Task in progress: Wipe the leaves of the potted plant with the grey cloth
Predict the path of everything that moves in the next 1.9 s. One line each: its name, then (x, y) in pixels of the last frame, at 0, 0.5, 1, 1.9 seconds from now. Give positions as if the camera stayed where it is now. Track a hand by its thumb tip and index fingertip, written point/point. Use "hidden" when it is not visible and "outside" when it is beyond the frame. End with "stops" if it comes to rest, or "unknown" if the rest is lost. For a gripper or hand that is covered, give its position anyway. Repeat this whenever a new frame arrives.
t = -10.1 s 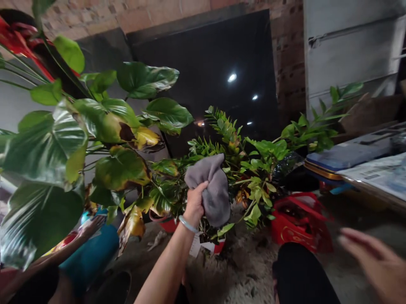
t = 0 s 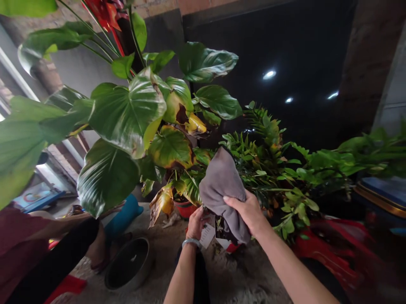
grey cloth: (224, 191) (238, 186) (255, 185) (259, 241)
right hand: (224, 198)/(225, 193) (239, 193)/(239, 190) (257, 190)/(255, 187) (258, 218)/(256, 219)

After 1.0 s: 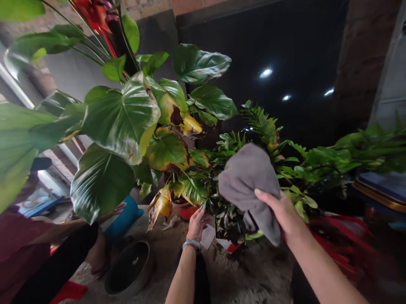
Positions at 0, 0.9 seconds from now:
grey cloth: (252, 186) (257, 242)
right hand: (253, 190)/(252, 187) (256, 218)/(254, 219)

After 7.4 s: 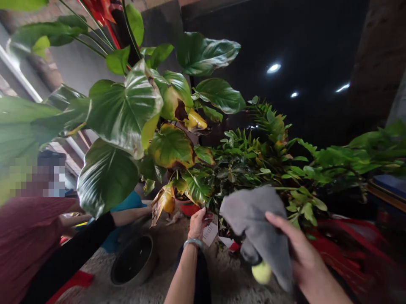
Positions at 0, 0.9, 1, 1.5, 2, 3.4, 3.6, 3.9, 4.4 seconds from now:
grey cloth: hidden hidden hidden hidden (252, 260) (214, 193) (225, 238) (221, 191) (222, 191)

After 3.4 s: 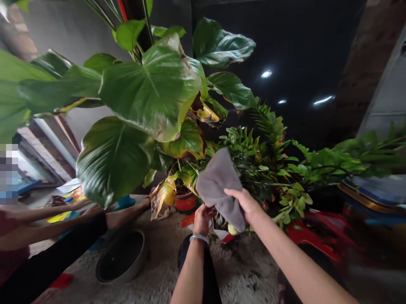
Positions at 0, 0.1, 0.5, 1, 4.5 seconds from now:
grey cloth: (220, 186) (231, 229) (228, 184) (230, 184) (287, 183)
right hand: (225, 193)/(224, 193) (227, 224)/(228, 221) (232, 196)/(231, 195) (232, 197)/(232, 195) (288, 179)/(286, 175)

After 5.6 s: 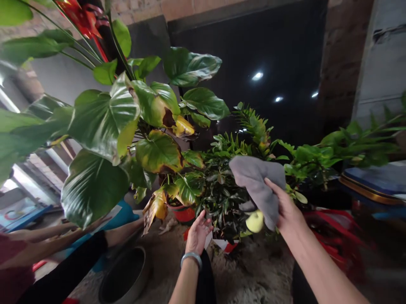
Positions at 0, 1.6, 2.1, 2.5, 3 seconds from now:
grey cloth: (259, 184) (201, 215) (205, 216) (217, 239) (252, 236)
left hand: (201, 215)/(203, 211) (192, 215)/(201, 210) (193, 213)/(202, 211) unknown
right hand: (258, 184)/(259, 180) (203, 217)/(203, 212) (211, 219)/(209, 214) (218, 233)/(216, 226) (250, 220)/(252, 220)

